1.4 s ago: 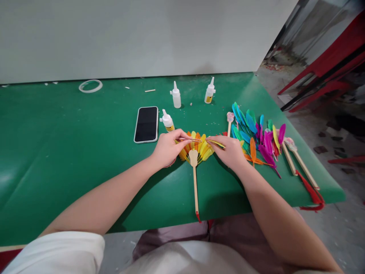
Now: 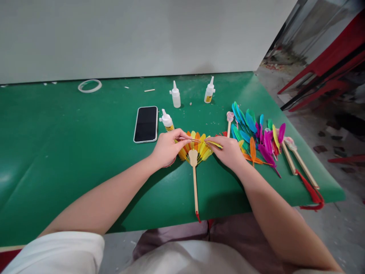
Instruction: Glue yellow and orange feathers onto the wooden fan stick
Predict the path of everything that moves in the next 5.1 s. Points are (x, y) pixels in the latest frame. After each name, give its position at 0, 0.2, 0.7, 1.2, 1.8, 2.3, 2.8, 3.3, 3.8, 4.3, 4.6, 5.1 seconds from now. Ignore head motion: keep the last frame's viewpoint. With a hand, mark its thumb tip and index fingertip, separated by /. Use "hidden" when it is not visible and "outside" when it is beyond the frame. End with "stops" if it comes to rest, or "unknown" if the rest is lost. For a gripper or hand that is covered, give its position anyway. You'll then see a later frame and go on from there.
slim yellow feather: (216, 144) (216, 144) (217, 142) (216, 143) (216, 144) (220, 141) (217, 142) (222, 137) (218, 141) hidden hidden hidden
right hand: (210, 143)/(204, 141) (210, 143)/(203, 141) (210, 142)/(204, 140) (210, 143)/(204, 142) (210, 144)/(203, 142) (212, 140)/(207, 139) (210, 142)/(205, 141) (220, 137)/(212, 133) (209, 137)/(205, 138) (203, 138)/(202, 139) stops

